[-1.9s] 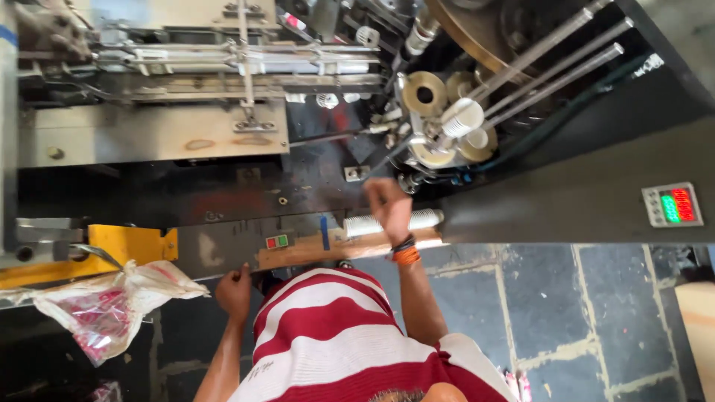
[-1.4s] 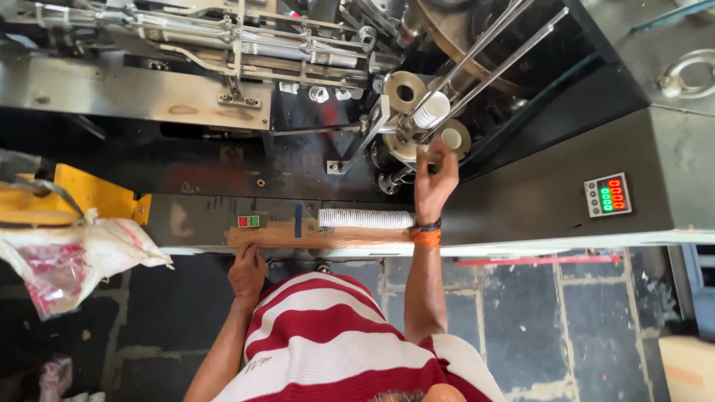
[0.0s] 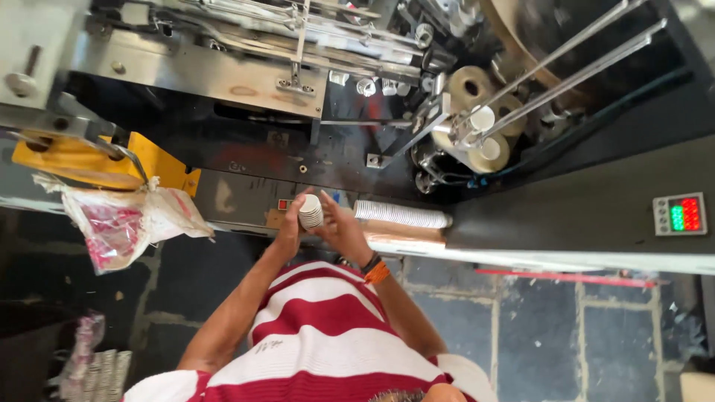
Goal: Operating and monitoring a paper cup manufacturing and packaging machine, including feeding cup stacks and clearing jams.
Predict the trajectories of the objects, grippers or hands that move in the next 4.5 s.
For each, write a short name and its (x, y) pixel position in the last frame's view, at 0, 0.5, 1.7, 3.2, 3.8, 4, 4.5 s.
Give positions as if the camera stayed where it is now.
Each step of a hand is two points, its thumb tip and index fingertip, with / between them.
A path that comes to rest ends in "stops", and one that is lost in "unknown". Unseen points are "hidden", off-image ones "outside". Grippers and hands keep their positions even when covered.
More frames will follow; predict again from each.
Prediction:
short stack of white paper cups: (311, 211) (346, 207) (351, 202) hidden hidden hidden hidden
clear plastic sleeve with pink print: (113, 236) (113, 236) (113, 236) (110, 228) (105, 227) (94, 229) (149, 235)
left hand: (300, 196)/(314, 189) (338, 205)/(337, 203) (347, 200)/(344, 204) (135, 225)/(129, 233) (102, 218)/(94, 237) (132, 224)/(126, 232) (108, 211)/(110, 205)
right hand: (309, 232)/(318, 191) (351, 213)/(350, 195) (346, 210)/(345, 190) (370, 213)/(366, 197) (208, 220)/(199, 211) (152, 235)/(110, 215) (177, 241)/(182, 236)

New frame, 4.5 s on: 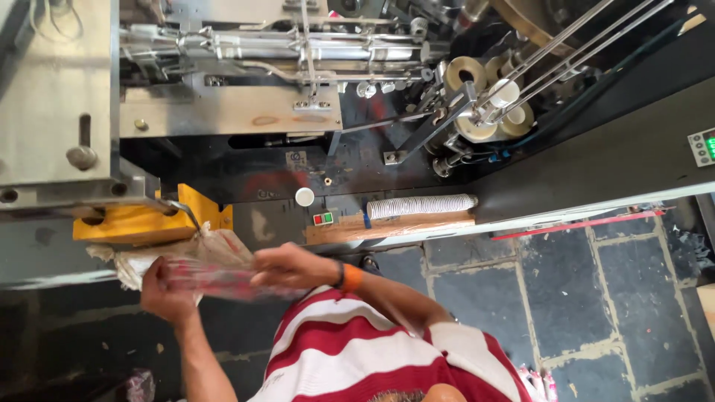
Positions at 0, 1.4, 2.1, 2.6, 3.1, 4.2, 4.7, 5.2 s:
long stack of white paper cups: (421, 205) (421, 205) (421, 205) (421, 205) (421, 205) (383, 170) (401, 154) (389, 211)
clear plastic sleeve with pink print: (218, 280) (405, 267) (418, 297) (387, 280) (358, 269) (359, 191) (365, 192) (378, 197)
left hand: (170, 264)/(170, 258) (407, 251)/(400, 248) (412, 265)/(419, 271) (369, 249)/(379, 259) (356, 248)/(366, 233) (345, 193)/(355, 176) (370, 210)/(365, 176) (382, 218)/(393, 187)
right hand: (259, 283)/(261, 277) (418, 260)/(410, 247) (444, 249)/(441, 257) (410, 242)/(398, 253) (371, 244)/(367, 239) (400, 205)/(399, 185) (378, 205)/(384, 166) (389, 230)/(381, 208)

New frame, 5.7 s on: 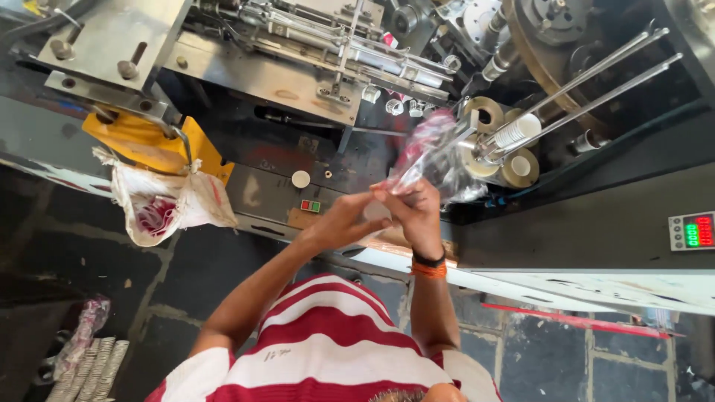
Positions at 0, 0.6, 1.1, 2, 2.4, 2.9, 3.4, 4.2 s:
long stack of white paper cups: (378, 212) (380, 232) (378, 232) (375, 231) (371, 225) (370, 240) (384, 197) hidden
clear plastic sleeve with pink print: (430, 156) (396, 187) (353, 197) (376, 221) (371, 218) (368, 232) (384, 187) hidden
left hand: (384, 223)/(386, 204) (381, 214)/(387, 210) (352, 176)/(353, 179) (375, 195)/(379, 192) (379, 187)/(384, 177) (373, 191)/(373, 191) (376, 222)/(379, 191) (300, 191)/(295, 182)
right hand: (383, 196)/(397, 194) (383, 167)/(395, 165) (358, 187)/(361, 183) (379, 195)/(381, 185) (386, 189)/(393, 182) (386, 207)/(384, 200) (377, 197)/(405, 173) (434, 232)/(440, 232)

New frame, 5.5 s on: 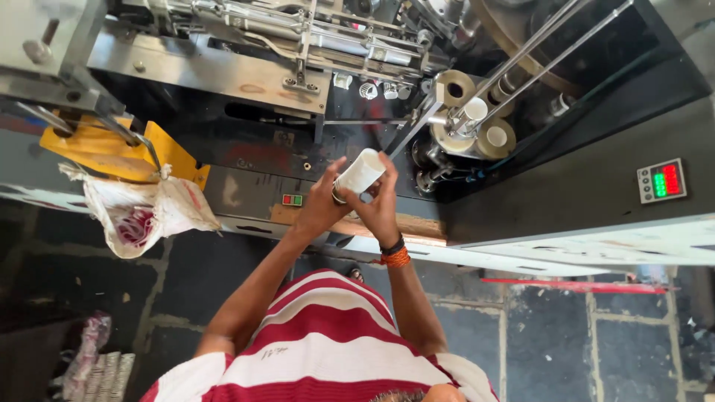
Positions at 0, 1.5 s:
short stack of white paper cups: (360, 173) (428, 215)
left hand: (360, 201)/(343, 158) (285, 290)/(278, 280)
right hand: (342, 192)/(381, 152) (360, 247)/(355, 218)

